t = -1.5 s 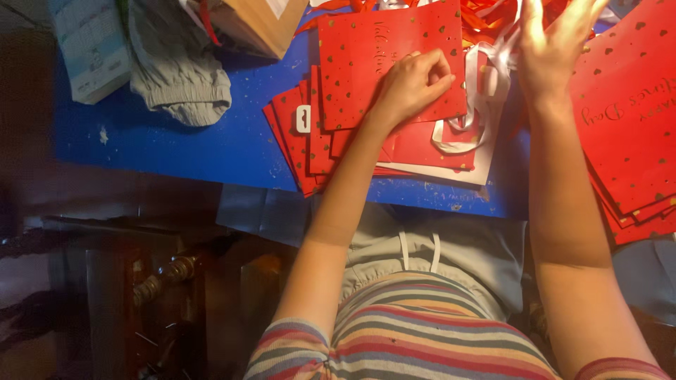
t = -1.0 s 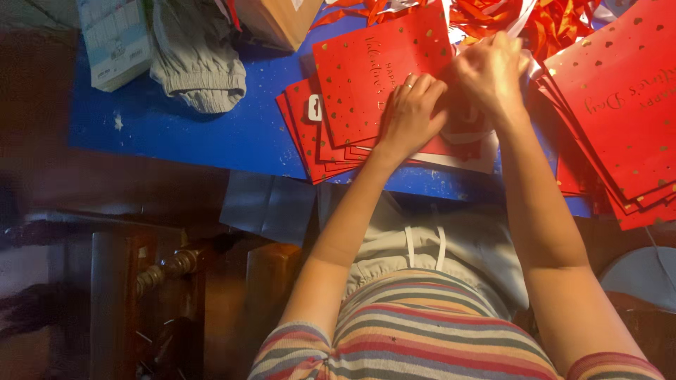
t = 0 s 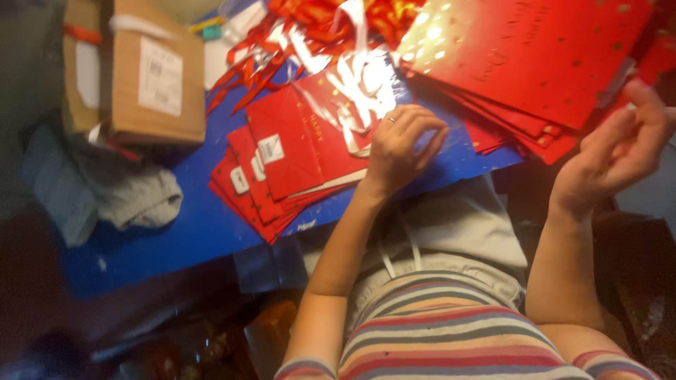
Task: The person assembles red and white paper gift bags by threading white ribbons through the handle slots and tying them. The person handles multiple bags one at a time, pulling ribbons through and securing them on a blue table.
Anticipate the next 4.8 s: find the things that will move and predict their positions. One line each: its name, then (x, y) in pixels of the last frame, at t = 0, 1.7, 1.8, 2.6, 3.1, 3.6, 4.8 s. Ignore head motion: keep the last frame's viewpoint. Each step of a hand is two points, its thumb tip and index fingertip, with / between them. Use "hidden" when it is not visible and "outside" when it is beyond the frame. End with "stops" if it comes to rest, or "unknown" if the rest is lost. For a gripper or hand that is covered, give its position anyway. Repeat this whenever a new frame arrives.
red gift bag with gold hearts: (315, 132) (315, 132) (315, 132) (321, 134) (311, 143) (305, 145) (318, 135)
white ribbon: (362, 106) hidden (380, 39) hidden hidden hidden hidden
left hand: (444, 128)/(439, 123) (367, 127)/(363, 116) (367, 127)/(363, 116) (341, 88)/(334, 83) (338, 87)/(320, 91) (322, 82)/(314, 94) (306, 73)/(299, 92)

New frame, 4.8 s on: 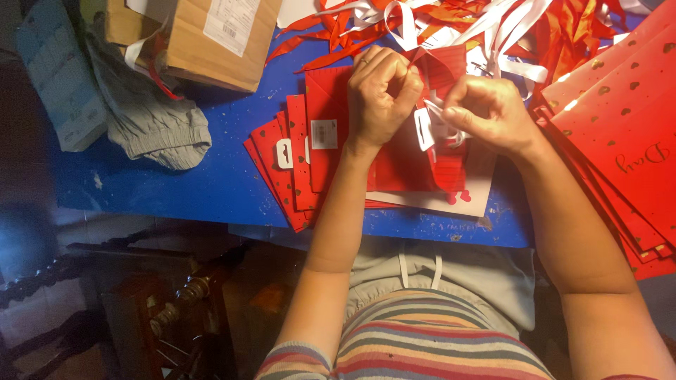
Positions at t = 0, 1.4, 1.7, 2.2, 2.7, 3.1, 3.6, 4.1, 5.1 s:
red gift bag with gold hearts: (382, 127) (378, 92) stops
white ribbon: (444, 125) (439, 91) (432, 86) (432, 86) (433, 91) (418, 90) stops
left hand: (415, 65)/(397, 84) (438, 82)/(428, 82) (429, 73)/(418, 72) (425, 78)/(414, 76) (434, 76)/(424, 68) (420, 65)/(409, 65) (425, 59)/(418, 59) (428, 64)/(424, 57) (433, 74)/(431, 57)
right hand: (446, 114)/(449, 111) (462, 57)/(463, 57) (464, 62)/(461, 61) (444, 81)/(452, 58) (444, 78)/(451, 68) stops

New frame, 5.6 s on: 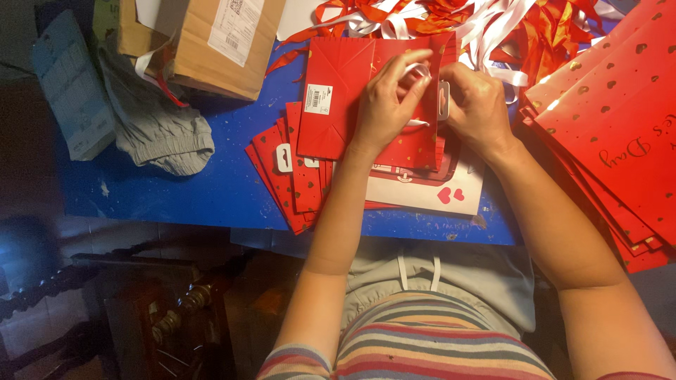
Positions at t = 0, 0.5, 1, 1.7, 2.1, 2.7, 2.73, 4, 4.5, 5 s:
red gift bag with gold hearts: (374, 102) (374, 104) (372, 105) (372, 105) (372, 105) (374, 104) (374, 104) (376, 102) (377, 96) (375, 80)
white ribbon: (407, 97) (403, 92) (402, 97) (407, 93) (397, 88) (399, 90) (399, 90) (406, 91) (406, 100) (378, 62)
left hand: (422, 79)/(422, 60) (426, 77)/(418, 70) (426, 74)/(415, 68) (433, 85)/(422, 75) (415, 68)/(406, 67) (418, 71)/(410, 73) (418, 70)/(410, 72) (430, 81)/(423, 77) (415, 76)/(403, 53) (432, 92)/(415, 92)

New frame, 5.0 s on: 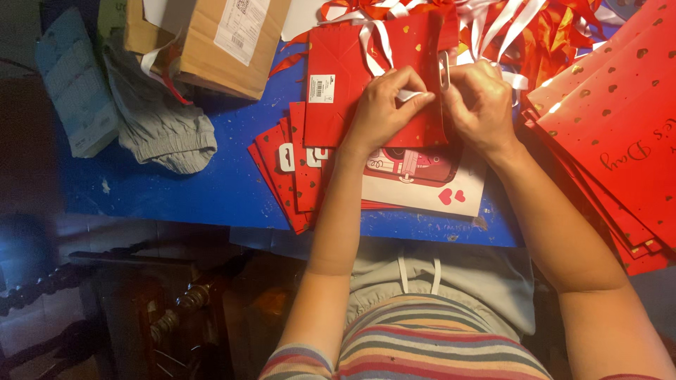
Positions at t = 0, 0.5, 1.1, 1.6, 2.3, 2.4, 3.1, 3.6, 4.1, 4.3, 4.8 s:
white ribbon: (379, 65) (375, 62) (381, 57) (386, 53) (389, 46) (409, 63) (450, 89) (437, 90) (431, 90) (428, 90) (422, 87)
left hand: (431, 95)/(415, 95) (423, 87)/(409, 90) (431, 96)/(413, 93) (425, 93)/(408, 92) (424, 89)/(409, 88) (423, 88)/(409, 89) (423, 89)/(409, 88) (426, 90)/(412, 89) (423, 86)/(410, 86) stops
right hand: (447, 89)/(447, 76) (432, 96)/(433, 88) (430, 98)/(435, 94) (439, 90)/(446, 92) (434, 89)/(439, 85) (445, 81)/(449, 79) (445, 88)/(450, 82) (437, 92)/(439, 85) (437, 90)/(444, 89) (432, 97)/(437, 86) (439, 83)/(446, 77)

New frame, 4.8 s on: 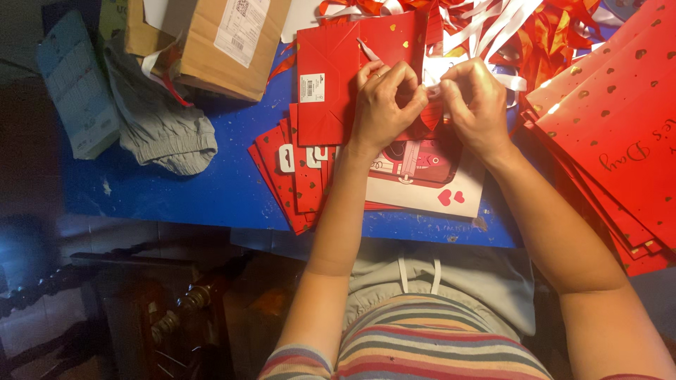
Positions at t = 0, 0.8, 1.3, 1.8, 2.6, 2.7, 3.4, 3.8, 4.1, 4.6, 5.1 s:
white ribbon: (423, 89) (415, 95) (410, 97) (410, 99) (435, 93) (435, 93) (434, 95) (435, 91) (431, 92) (428, 87) (421, 88)
left hand: (422, 87)/(410, 88) (430, 90)/(418, 89) (425, 93)/(416, 92) (424, 93)/(415, 92) (424, 97)/(418, 94) (423, 96)/(417, 95) (422, 94)/(414, 95) (421, 93)/(415, 90) (421, 94)/(414, 91) (419, 92)/(413, 89) (423, 94)/(418, 76)
right hand: (439, 85)/(447, 78) (436, 94)/(441, 87) (438, 96)/(442, 73) (439, 90)/(446, 79) (444, 96)/(450, 91) (441, 97)/(446, 90) (444, 96)/(444, 94) (436, 101)/(436, 84) (431, 97)/(442, 94) (435, 93)/(436, 91) (435, 93)/(435, 88)

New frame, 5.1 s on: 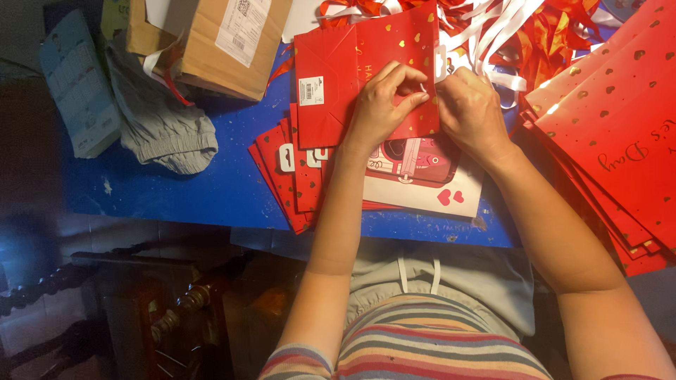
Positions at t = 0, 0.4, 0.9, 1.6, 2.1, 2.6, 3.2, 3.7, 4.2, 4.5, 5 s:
red gift bag with gold hearts: (367, 81) (367, 82) (366, 82) (361, 78) (357, 74) (349, 73) (367, 94) (383, 80) (377, 87) stops
white ribbon: (426, 89) (434, 92) (429, 91) (421, 101) (447, 126) (433, 102) hidden hidden hidden hidden hidden
white ribbon: hidden hidden hidden hidden hidden hidden hidden (439, 77) (431, 92) (424, 95) (419, 96)
left hand: (428, 95)/(423, 77) (426, 91)/(411, 88) (432, 99)/(414, 82) (410, 89)/(401, 70) (401, 86)/(396, 66) (393, 80)/(388, 60) (411, 107)/(414, 84) (425, 56)/(423, 48) (433, 79)/(421, 85) (426, 81)/(413, 86) (419, 79)/(408, 85)
right hand: (440, 94)/(440, 89) (439, 95)/(441, 92) (444, 95)/(440, 85) (428, 106)/(431, 103) (472, 71)/(466, 81) (458, 79)/(454, 81) (427, 101)/(429, 100) (451, 73)/(449, 56) (470, 68)/(447, 70) (446, 85)/(434, 78) (442, 87)/(433, 76)

